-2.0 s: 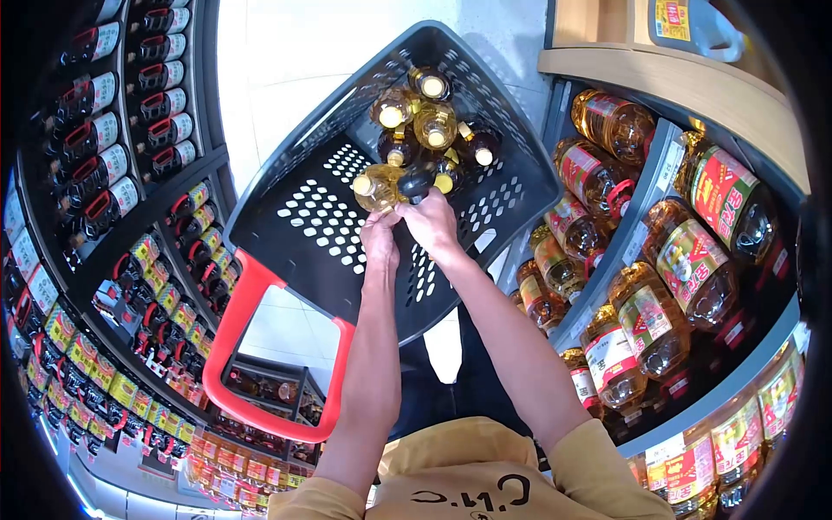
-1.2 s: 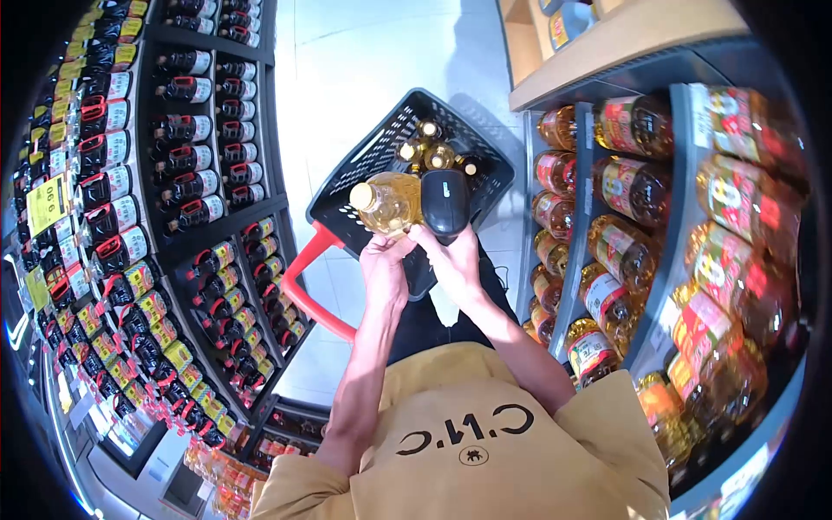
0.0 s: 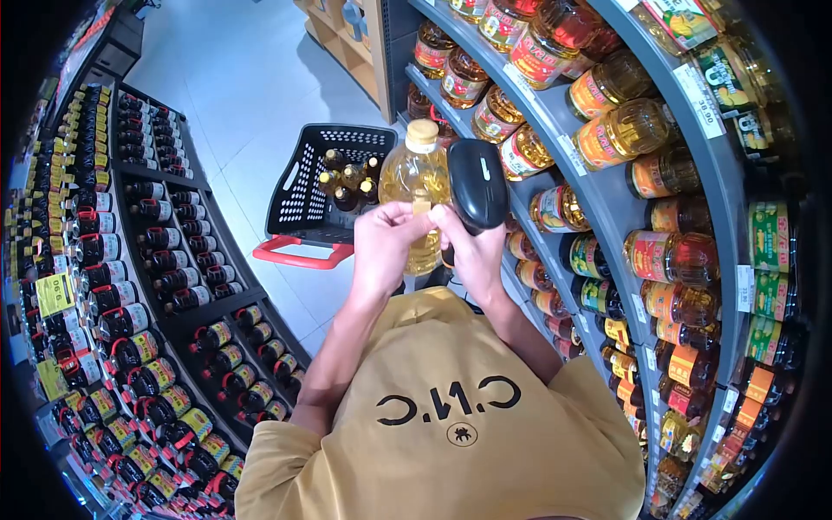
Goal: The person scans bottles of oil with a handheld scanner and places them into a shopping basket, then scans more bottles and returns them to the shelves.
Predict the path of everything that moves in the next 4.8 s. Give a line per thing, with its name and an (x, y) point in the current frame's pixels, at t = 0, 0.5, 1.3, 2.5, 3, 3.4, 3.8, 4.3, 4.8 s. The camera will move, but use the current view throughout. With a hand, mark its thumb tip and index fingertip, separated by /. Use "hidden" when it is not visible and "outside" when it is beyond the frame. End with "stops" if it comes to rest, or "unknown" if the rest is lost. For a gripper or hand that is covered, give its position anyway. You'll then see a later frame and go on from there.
large yellow oil bottle with dark green label: (416, 188) (463, 219) (408, 208) (422, 211) (415, 209) (420, 207) (420, 210) (415, 215) (392, 205)
black handheld barcode scanner: (477, 185) (535, 229) (493, 199) (573, 199) (566, 196) (568, 198) (567, 202) (565, 208) (520, 204)
left hand: (437, 216)/(436, 211) (490, 256)/(492, 255) (448, 235)/(443, 237) (466, 257)/(461, 234) (458, 251)/(450, 239) (462, 251)/(455, 234) (461, 254)/(453, 238) (458, 253)/(448, 248) (439, 243)/(430, 234)
right hand: (438, 210)/(440, 213) (497, 251)/(500, 248) (470, 212)/(472, 193) (554, 229)/(528, 224) (544, 227)/(519, 217) (542, 228)/(517, 215) (538, 232)/(514, 215) (531, 234)/(507, 214) (479, 224)/(500, 189)

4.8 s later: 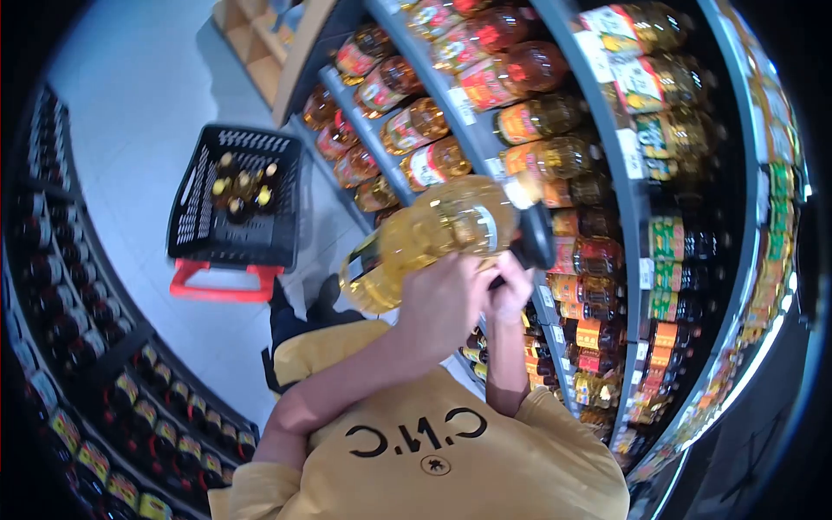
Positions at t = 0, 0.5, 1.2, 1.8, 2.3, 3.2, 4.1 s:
large yellow oil bottle with dark green label: (432, 237) (449, 252) (447, 247) (438, 244) (437, 237) (410, 183) (498, 223)
black handheld barcode scanner: (534, 237) (553, 253) (564, 251) (575, 249) (548, 248) (450, 255) (490, 275)
left hand: (494, 274)/(482, 267) (502, 292)/(493, 284) (518, 294)/(508, 286) (513, 279)/(502, 279) (501, 278)/(492, 274) (411, 172)/(404, 169) (499, 200)/(488, 219)
right hand: (501, 252)/(509, 221) (520, 266)/(506, 249) (537, 271)/(517, 259) (536, 282)/(516, 268) (513, 266)/(506, 246) (437, 290)/(437, 275) (484, 313)/(481, 287)

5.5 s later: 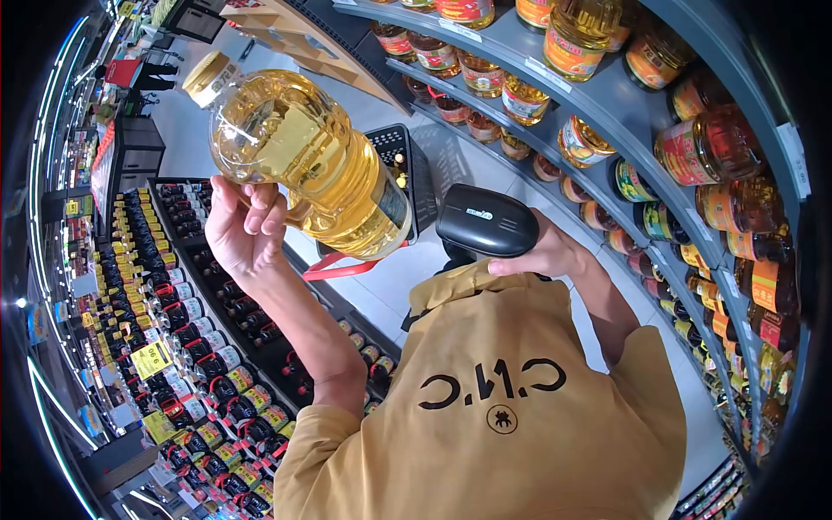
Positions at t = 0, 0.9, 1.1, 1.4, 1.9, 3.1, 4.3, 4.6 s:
large yellow oil bottle with dark green label: (312, 162) (379, 156) (441, 143) (509, 99) (555, 47) hidden hidden hidden
black handheld barcode scanner: (486, 222) (512, 213) (550, 198) (580, 182) (608, 183) hidden hidden hidden
left hand: (207, 186)/(236, 164) (330, 155)/(342, 169) (390, 137)/(405, 152) (479, 94)/(492, 109) (537, 48)/(546, 69) unknown
right hand: (492, 269)/(478, 238) (495, 259)/(501, 227) (517, 236)/(530, 212) (529, 200)/(547, 187) (541, 160)/(579, 145) unknown

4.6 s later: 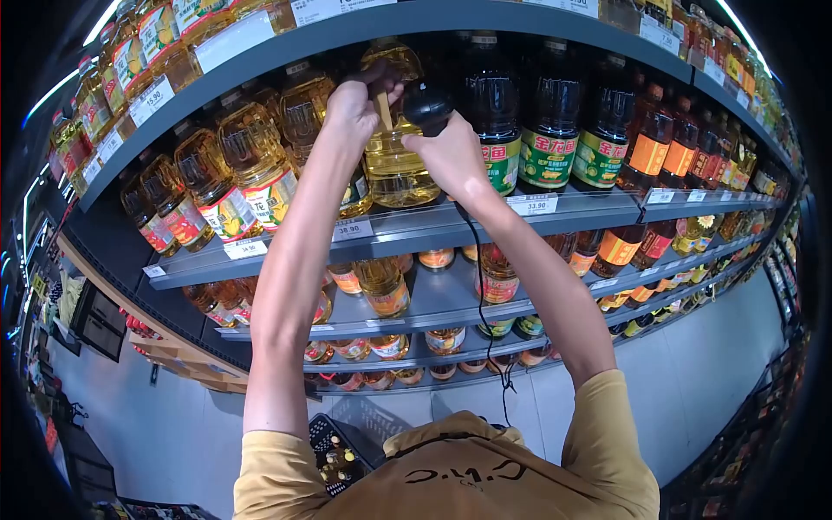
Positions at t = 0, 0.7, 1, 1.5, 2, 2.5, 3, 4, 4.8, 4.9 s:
black handheld barcode scanner: (428, 104) (446, 118) (452, 131) (450, 145) (463, 137) (463, 157) (484, 194) (469, 232) (468, 243) (469, 245)
left hand: (379, 64)/(384, 65) (381, 92)/(392, 99) (381, 97)/(393, 108) (391, 99)/(355, 98) (425, 88)/(376, 101) (404, 78)/(398, 81) (429, 80)/(392, 81) (396, 85)/(399, 78) (386, 81)/(396, 79) (387, 80)/(396, 78)
right hand: (412, 139)/(425, 125) (420, 156)/(428, 139) (428, 167)/(440, 169) (429, 183)/(437, 169) (436, 178)/(445, 164) (440, 197)/(447, 185) (461, 227)/(465, 217) (452, 266)/(456, 247) (453, 275)/(457, 263) (452, 276)/(456, 264)

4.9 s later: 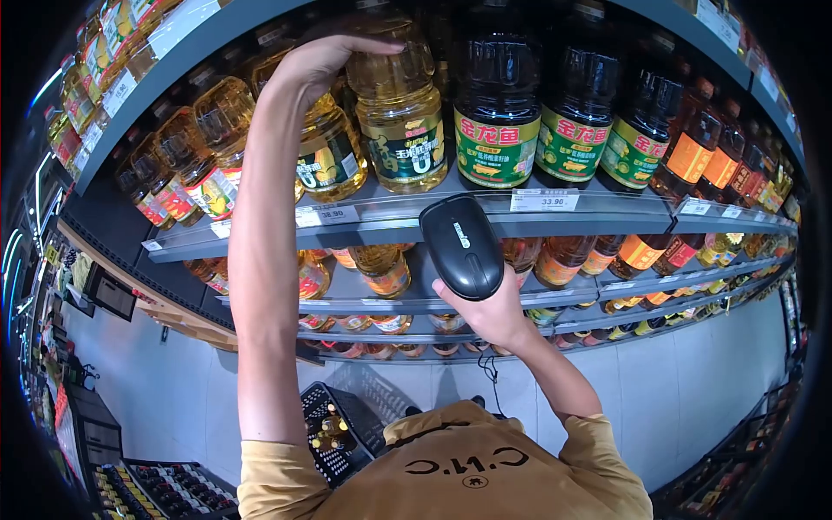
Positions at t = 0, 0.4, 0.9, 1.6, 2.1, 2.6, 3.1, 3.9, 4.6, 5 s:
black handheld barcode scanner: (462, 247) (467, 250) (466, 255) (469, 261) (476, 274) (462, 349) (422, 394) (352, 463) (357, 455) (363, 449)
black shopping basket with red handle: (334, 434) (334, 434) (334, 434) (334, 434) (334, 434) (334, 434) (334, 434) (308, 448) (309, 456) (313, 455)
left hand: (375, 44)/(388, 41) (395, 43)/(408, 36) (402, 48)/(404, 47) (403, 54)/(394, 41) (399, 49)/(367, 35) (342, 337)/(335, 325) (352, 418)/(350, 416) (356, 483)/(348, 488) (340, 485)/(342, 494) (339, 489)/(342, 494)
right hand: (437, 283)/(445, 268) (440, 284)/(448, 269) (441, 294)/(448, 272) (444, 295)/(455, 288) (451, 307)/(460, 299) (446, 376)/(451, 362) (427, 413)/(422, 395) (360, 474)/(358, 459) (364, 465)/(360, 454) (372, 459)/(367, 448)

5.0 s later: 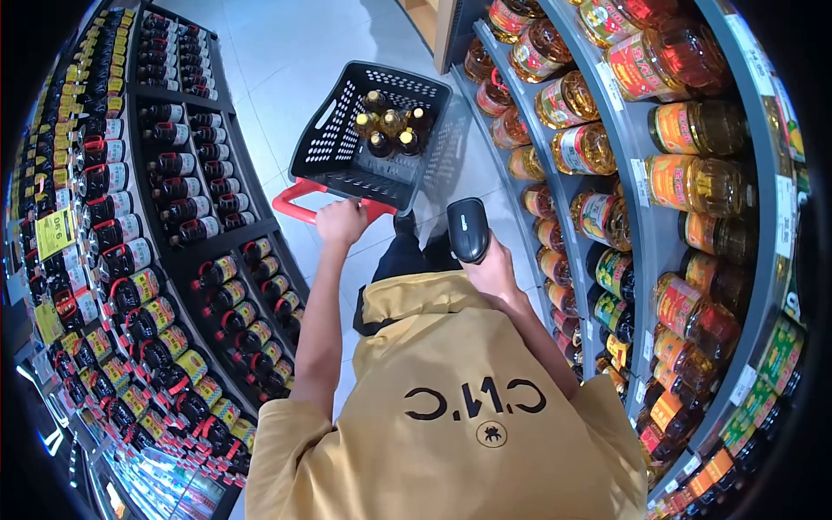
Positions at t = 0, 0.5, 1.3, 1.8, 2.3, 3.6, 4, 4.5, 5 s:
black handheld barcode scanner: (468, 230) (445, 189) (408, 125) (386, 115) (390, 117) (376, 127) (379, 124) stops
left hand: (362, 208)/(354, 213) (368, 209)/(355, 216) (390, 151)/(389, 155) (366, 134)/(362, 136) (369, 156)/(382, 157) (370, 148)/(378, 143) (372, 151)/(380, 146) (366, 136)/(368, 151) (370, 138)/(380, 143)
right hand: (462, 250)/(472, 234) (437, 207)/(448, 196) (411, 135)/(417, 127) (384, 123)/(390, 121) (387, 125)/(393, 127) (374, 133)/(383, 130) (378, 131)/(386, 128) stops

